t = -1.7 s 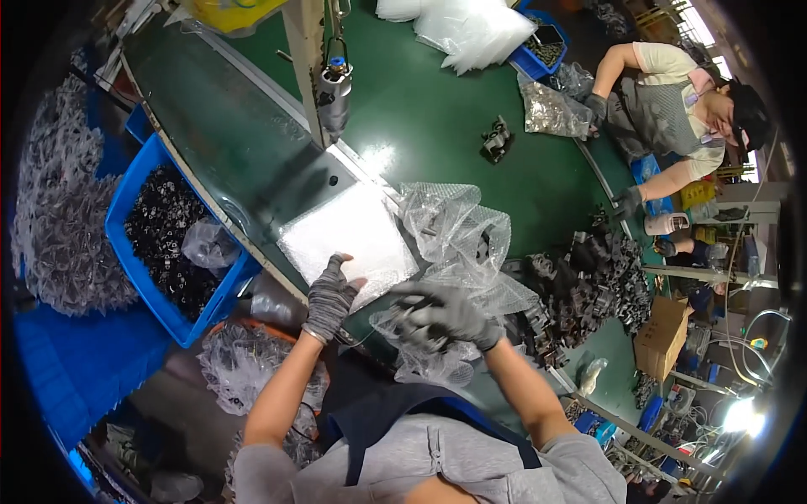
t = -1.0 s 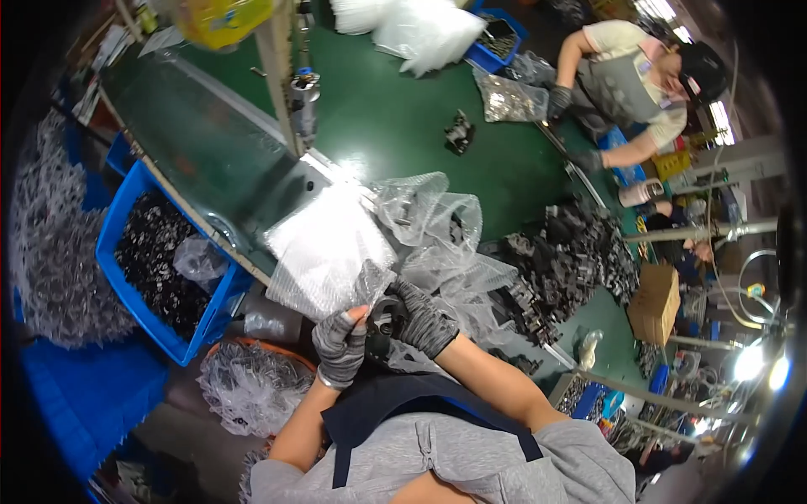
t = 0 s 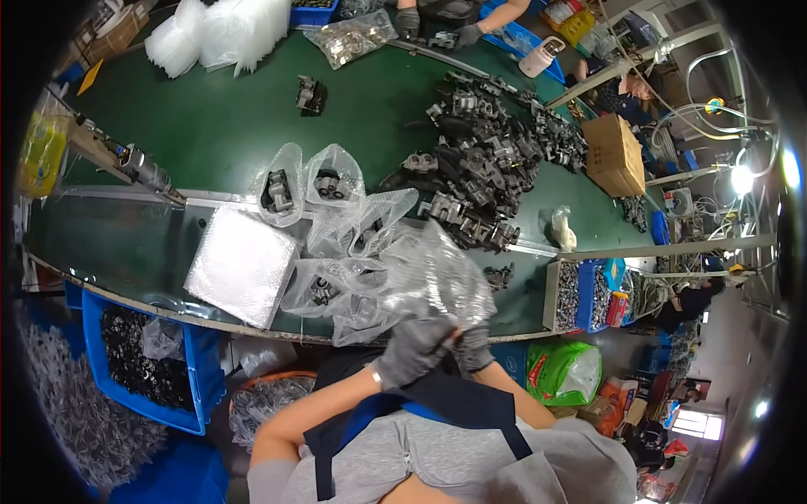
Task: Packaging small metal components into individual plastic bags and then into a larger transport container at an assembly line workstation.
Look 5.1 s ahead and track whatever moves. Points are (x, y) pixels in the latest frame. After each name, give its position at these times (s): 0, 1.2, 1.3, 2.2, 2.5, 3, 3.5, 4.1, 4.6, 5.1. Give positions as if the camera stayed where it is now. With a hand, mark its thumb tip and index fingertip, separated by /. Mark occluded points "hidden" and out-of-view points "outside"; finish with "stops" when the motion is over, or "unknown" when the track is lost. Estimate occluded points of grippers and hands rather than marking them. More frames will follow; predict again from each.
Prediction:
black metal brake caliper: (451, 315) (383, 285) (383, 285) hidden hidden hidden hidden hidden hidden hidden
clear bubble-wrap bag: (438, 280) (399, 292) (399, 292) (399, 292) (399, 292) (399, 292) hidden hidden hidden hidden
black metal brake caliper: (309, 94) (317, 91) (309, 105) (282, 312) (293, 324) (333, 333) (336, 315) (377, 350) (470, 331) hidden
clear bubble-wrap bag: (242, 265) (242, 265) (243, 263) (218, 270) (226, 304) (304, 311) (336, 311) (377, 338) (474, 327) (441, 310)
left hand: (454, 334)/(456, 330) (277, 304)/(273, 292) (276, 298)/(272, 290) (233, 289)/(230, 279) (271, 334)/(263, 324) (307, 349)/(296, 336) (300, 353)/(288, 351) (368, 372)/(360, 367) (461, 316)/(460, 306) (357, 363)/(335, 358)
right hand: (441, 307)/(448, 284) (296, 101)/(324, 81) (305, 116)/(323, 91) (272, 286)/(259, 278) (278, 297)/(268, 305) (325, 322)/(313, 325) (337, 334)/(326, 302) (406, 385)/(394, 368) (461, 324)/(464, 314) (429, 309)/(434, 290)

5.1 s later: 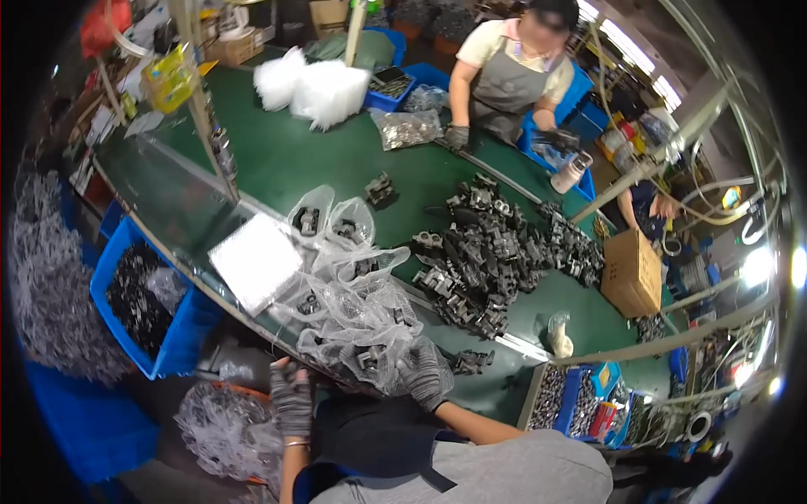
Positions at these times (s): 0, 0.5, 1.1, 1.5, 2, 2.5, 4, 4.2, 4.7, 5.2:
clear bubble-wrap bag: (410, 365) (421, 370) (424, 366) (376, 369) hidden hidden hidden hidden hidden hidden
bunch of bubble-bagged calipers: (353, 330) (353, 330) (353, 330) (361, 333) (370, 326) (375, 330) (247, 465) (252, 449) (258, 448) (245, 438)
left hand: (311, 369)/(294, 356) (269, 235)/(242, 216) (309, 328)/(280, 291) (336, 328)/(306, 295) (363, 317)/(362, 295) (377, 334)/(369, 309) (256, 474)/(253, 478) (256, 460)/(252, 466) (269, 456)/(267, 465) (245, 440)/(240, 440)
right hand: (400, 362)/(409, 346) (427, 375)/(450, 341) (428, 384)/(461, 347) (384, 365)/(383, 329) (405, 338)/(406, 322) (393, 337)/(397, 320) (235, 458)/(237, 465) (228, 446)/(231, 450) (243, 451)/(239, 458) (353, 411)/(352, 400)

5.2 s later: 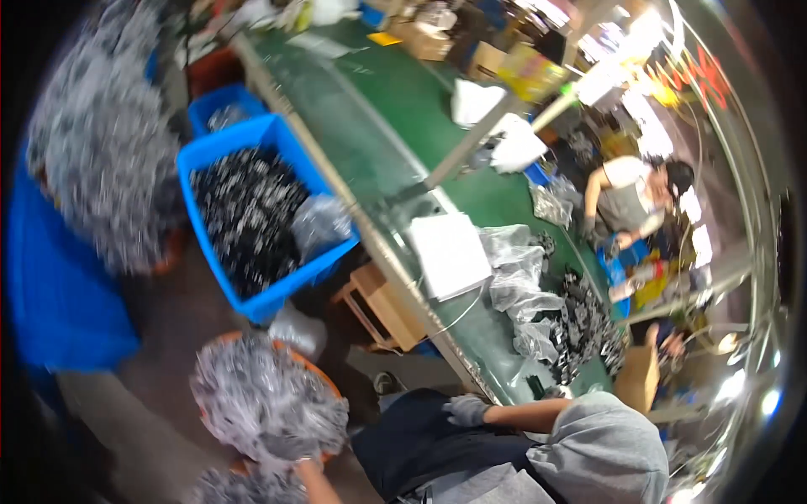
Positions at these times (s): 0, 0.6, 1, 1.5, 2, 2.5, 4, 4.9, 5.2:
bunch of bubble-bagged calipers: (520, 283) (520, 283) (520, 283) (520, 283) (498, 278) (489, 296) (332, 458) (235, 397) (239, 402)
left hand: (286, 425)/(273, 422) (541, 194)/(551, 158) (425, 239)/(412, 225) (529, 254)/(539, 216) (499, 291)/(515, 248) (495, 291)/(498, 277) (351, 467)/(336, 451) (218, 397)/(202, 396) (209, 394)/(195, 399)
right hand: (449, 421)/(446, 411) (483, 421)/(481, 419) (466, 405)/(462, 407) (517, 378)/(540, 358) (501, 331)/(521, 304) (508, 294)/(509, 284) (366, 455)/(357, 442) (245, 396)/(234, 380) (259, 412)/(250, 392)

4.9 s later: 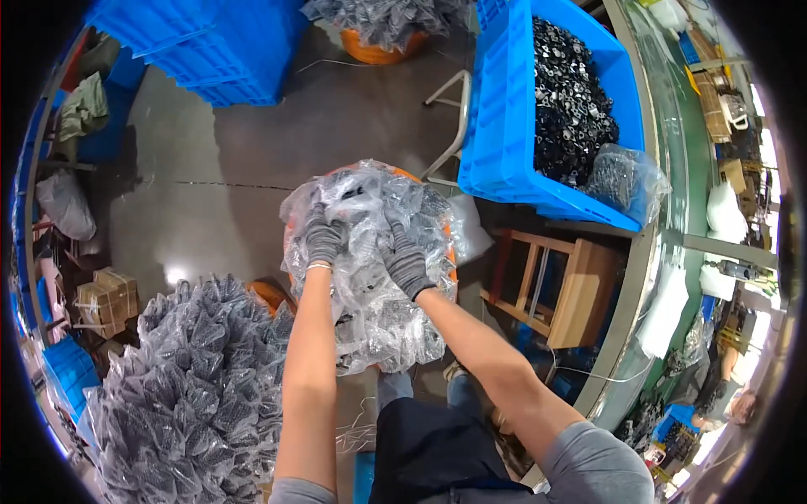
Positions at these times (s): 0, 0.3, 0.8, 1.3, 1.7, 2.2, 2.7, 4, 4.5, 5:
bunch of bubble-bagged calipers: (362, 233) (356, 241) (361, 234) (371, 238) (381, 238) (371, 238) (363, 239) (355, 253) (372, 245) (372, 245)
left hand: (341, 217)/(322, 199) (334, 205)/(308, 194) (351, 183)/(335, 156) (351, 211)/(347, 190) (353, 212)/(349, 185) (351, 214)/(340, 194) (351, 204)/(331, 186) (366, 256)/(354, 234) (352, 282)/(331, 258) (473, 314)/(469, 306)
right hand: (382, 245)/(386, 219) (372, 270)/(381, 243) (360, 281)/(370, 249) (377, 286)/(388, 245) (413, 273)/(432, 237) (409, 276)/(411, 241) (353, 182)/(341, 169) (399, 304)/(384, 285) (421, 323)/(422, 290) (497, 453)/(501, 448)

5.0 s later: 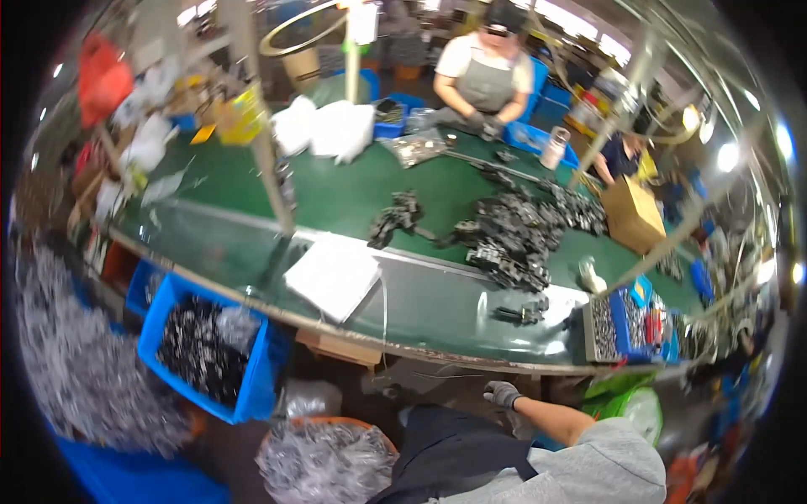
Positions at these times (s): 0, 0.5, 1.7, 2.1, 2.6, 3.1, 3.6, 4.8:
black metal brake caliper: (397, 218) (397, 218) (397, 218) (397, 218) (408, 241) (428, 231) (433, 235) (367, 263)
clear bubble-wrap bag: (333, 275) (333, 275) (333, 275) (333, 275) (333, 275) (333, 275) (333, 275) (342, 243)
left hand: (343, 428)/(339, 428) (121, 389)/(120, 385) (322, 335)/(294, 304) (367, 300)/(350, 272) (397, 245)/(404, 254) (423, 245)/(424, 252) (435, 258)/(427, 257) (343, 263)/(342, 266)
right hand: (485, 398)/(488, 388) (506, 408)/(501, 398) (440, 296)/(436, 288) (434, 245)/(438, 235) (435, 256)/(438, 253) (434, 246)/(439, 245) (430, 242)/(432, 233) (363, 269)/(348, 273)

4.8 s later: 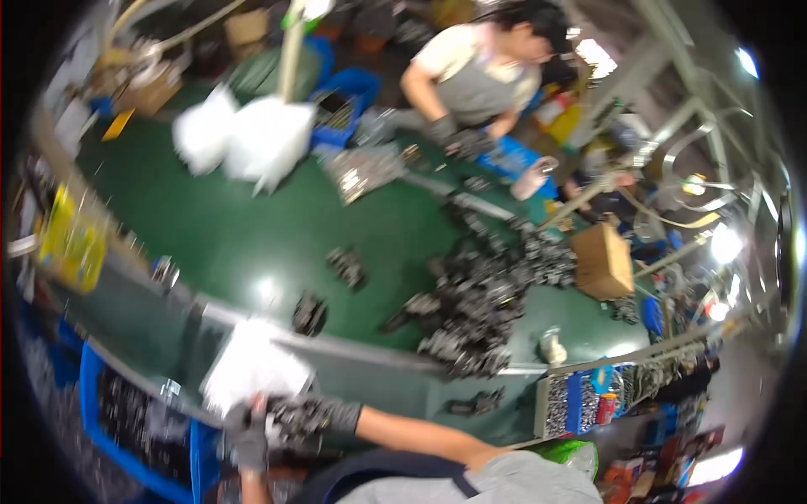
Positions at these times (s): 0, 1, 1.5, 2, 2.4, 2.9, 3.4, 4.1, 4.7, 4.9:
black metal brake caliper: (294, 416) (388, 401) (383, 408) stops
clear bubble-wrap bag: (256, 374) (391, 395) (393, 408) stops
black metal brake caliper: (345, 267) (345, 267) (347, 261) (345, 299) (269, 408) (294, 413) (286, 390) (368, 402) hidden hidden
clear bubble-wrap bag: hidden (259, 376) (259, 376) (259, 376) (264, 362) (282, 369) (315, 370) (403, 383) (417, 384) (417, 384)
left hand: (263, 401)/(261, 399) (377, 408)/(373, 407) (281, 412)/(269, 390) (246, 388)/(257, 391) (229, 377)/(244, 385) (231, 395)/(258, 393) (300, 396)/(306, 384) (342, 390)/(338, 384) (269, 406)/(266, 395) (266, 397)/(262, 392)
right hand: (289, 406)/(272, 410) (372, 404)/(378, 385) (345, 270)/(361, 243) (341, 296)/(342, 285) (272, 391)/(270, 389) (288, 403)/(278, 401) (297, 361)/(295, 351) (357, 400)/(360, 387) (283, 308)/(318, 290) (304, 312)/(306, 305)

